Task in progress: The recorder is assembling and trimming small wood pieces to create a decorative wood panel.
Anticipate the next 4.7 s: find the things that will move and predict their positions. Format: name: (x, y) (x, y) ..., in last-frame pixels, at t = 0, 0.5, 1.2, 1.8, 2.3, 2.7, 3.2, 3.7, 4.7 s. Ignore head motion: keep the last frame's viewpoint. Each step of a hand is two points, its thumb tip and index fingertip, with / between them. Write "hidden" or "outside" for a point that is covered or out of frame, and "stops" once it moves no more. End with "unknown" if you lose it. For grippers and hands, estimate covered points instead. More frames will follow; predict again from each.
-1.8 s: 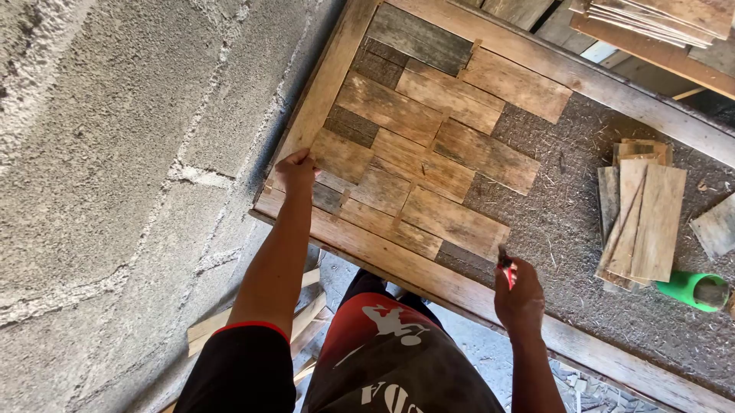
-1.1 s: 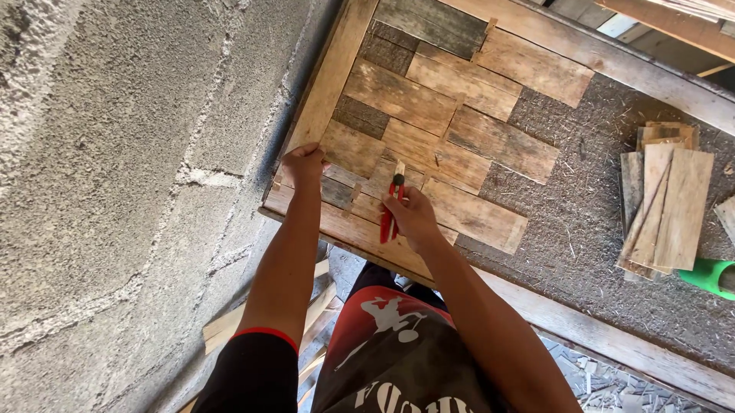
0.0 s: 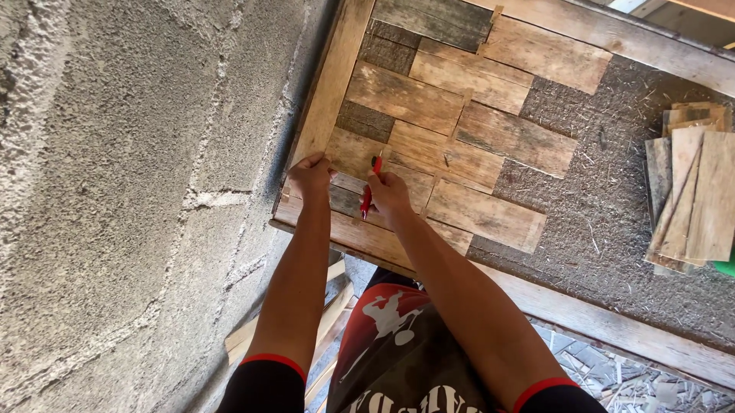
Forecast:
red utility knife: (372, 184) (371, 184) (372, 183) (375, 182) (379, 181) (408, 191) (566, 248) (610, 255) (604, 255)
short rectangular wood veneer piece: (355, 154) (356, 155) (356, 156) (356, 155) (356, 155) (378, 161) (531, 207) (567, 230) (564, 232)
left hand: (327, 157)/(324, 153) (328, 157)/(325, 153) (330, 157)/(326, 154) (328, 158)/(325, 153) (332, 153)/(329, 152) (353, 161)/(348, 155) (508, 201)/(502, 196) (548, 230)/(543, 226) (561, 250)/(581, 237)
right hand: (372, 170)/(369, 181) (370, 171)/(367, 179) (371, 171)/(367, 180) (375, 169)/(369, 179) (379, 168)/(371, 182) (410, 177)/(401, 191) (575, 235)/(562, 235) (610, 258)/(612, 247) (602, 261)/(604, 253)

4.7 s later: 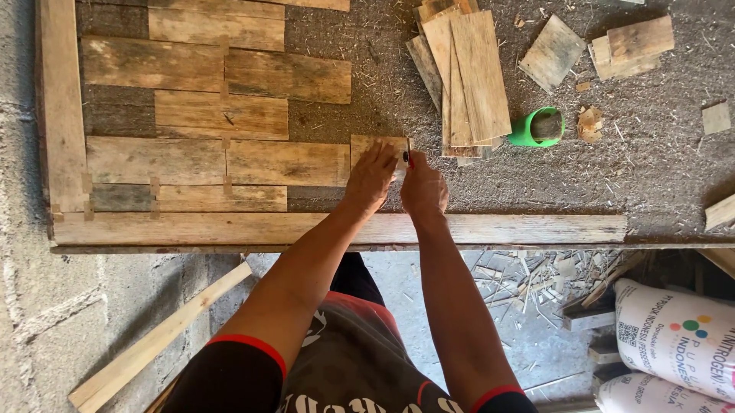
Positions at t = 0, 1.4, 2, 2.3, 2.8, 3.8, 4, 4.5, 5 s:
red utility knife: (410, 162) (406, 176) (406, 185) (406, 190) (406, 197) (404, 155) (404, 154) (402, 157) (402, 175)
left hand: (385, 174)/(396, 154) (399, 171)/(393, 150) (400, 172)/(394, 153) (404, 170)/(394, 150) (399, 171)/(394, 150) (398, 173)/(392, 152) (393, 178)/(392, 158) stops
right hand: (409, 168)/(411, 160) (409, 188)/(407, 175) (408, 200)/(408, 188) (406, 206)/(409, 189) (408, 213)/(410, 192) (403, 162)/(408, 153) (399, 162)/(405, 156) (406, 167)/(404, 156) (407, 188)/(405, 173)

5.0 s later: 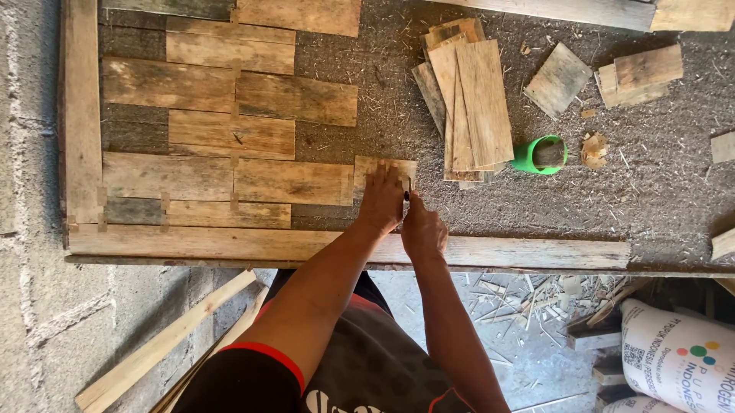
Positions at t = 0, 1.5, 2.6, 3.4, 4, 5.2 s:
red utility knife: (408, 196) (415, 197) (406, 177) (406, 177) (407, 181) (417, 231)
right hand: (412, 210)/(411, 195) (414, 211)/(416, 196) (406, 187)/(409, 180) (403, 185)/(408, 179) (402, 196)/(407, 187) (422, 238)/(420, 227)

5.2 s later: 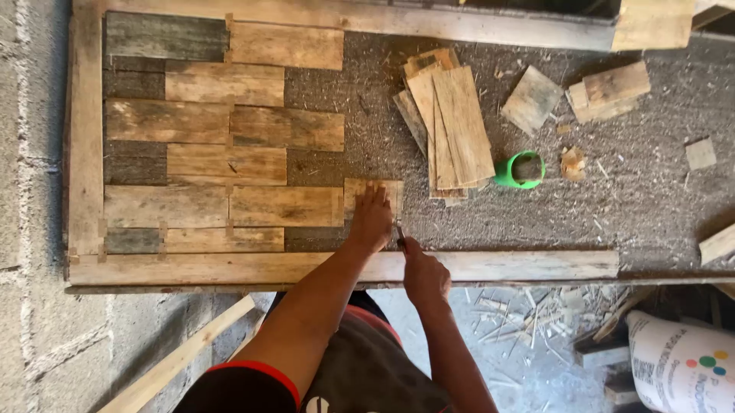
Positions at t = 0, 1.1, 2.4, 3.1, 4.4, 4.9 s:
red utility knife: (402, 241) (492, 216) stops
short rectangular wood veneer piece: (373, 197) (404, 213) (417, 234) (407, 257) (238, 221) (180, 163)
left hand: (386, 216)/(384, 202) (406, 241)/(405, 189) (397, 218)/(399, 215) (395, 250)/(393, 234) (213, 222)/(193, 196) (142, 206)/(120, 189)
right hand: (410, 249)/(408, 239) (428, 202)/(420, 213) (454, 219)/(448, 235) (479, 298)/(474, 301) (262, 203)/(269, 205) (207, 159)/(204, 143)

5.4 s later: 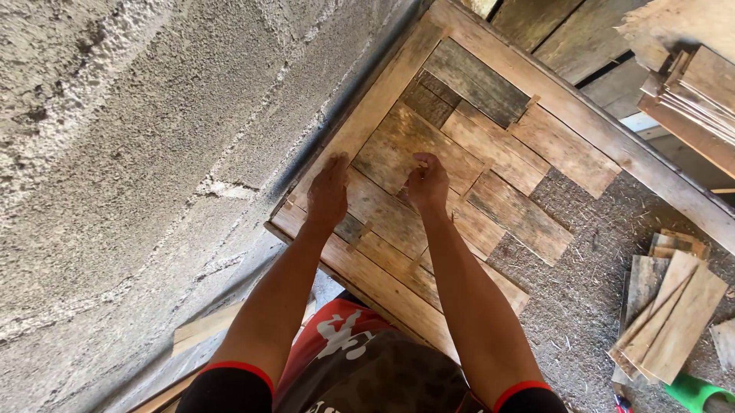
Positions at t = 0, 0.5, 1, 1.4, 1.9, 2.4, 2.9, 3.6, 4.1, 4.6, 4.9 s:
red utility knife: (621, 403) (621, 403) (621, 403) (621, 403) (621, 403) (621, 403) (621, 403) (621, 403) (621, 403) (621, 403) outside
left hand: (345, 179)/(345, 155) (341, 183)/(351, 165) (341, 181)/(350, 163) (339, 182)/(350, 162) (339, 183)/(349, 165) (338, 182)/(347, 164) (339, 182)/(347, 163) (377, 187)/(369, 160) (393, 196)/(376, 159) stops
right hand: (415, 171)/(415, 158) (412, 168)/(411, 154) (405, 167)/(416, 160) (405, 165)/(416, 162) (406, 166)/(414, 160) (407, 175)/(410, 170) (402, 194)/(400, 171) (402, 197)/(401, 175) (436, 207)/(439, 188) (576, 396)/(606, 396) outside

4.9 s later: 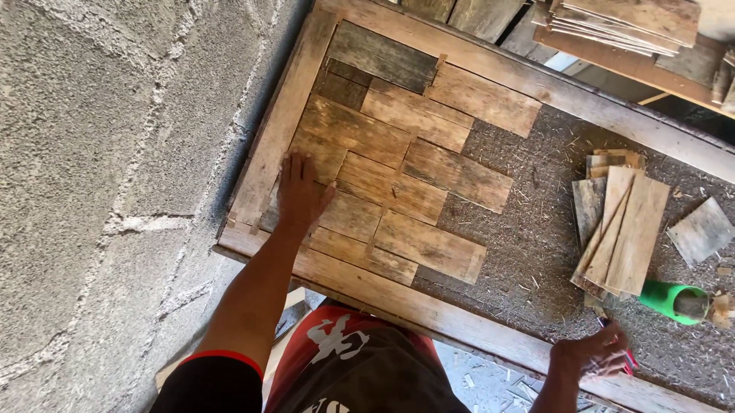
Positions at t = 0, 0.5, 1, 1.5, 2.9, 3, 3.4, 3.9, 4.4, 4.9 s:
red utility knife: (619, 343) (614, 335) (501, 313) (351, 216) (326, 197) (324, 197) (321, 195) (322, 186) (388, 176) (443, 192)
right hand: (570, 349)/(613, 328) (605, 327)/(613, 328) (529, 286)/(530, 281) (367, 197)/(352, 193) (337, 174)/(334, 183) (335, 173)/(332, 182) (336, 170)/(330, 178) (346, 173)/(331, 174) (388, 181)/(392, 186) (442, 197)/(457, 193)

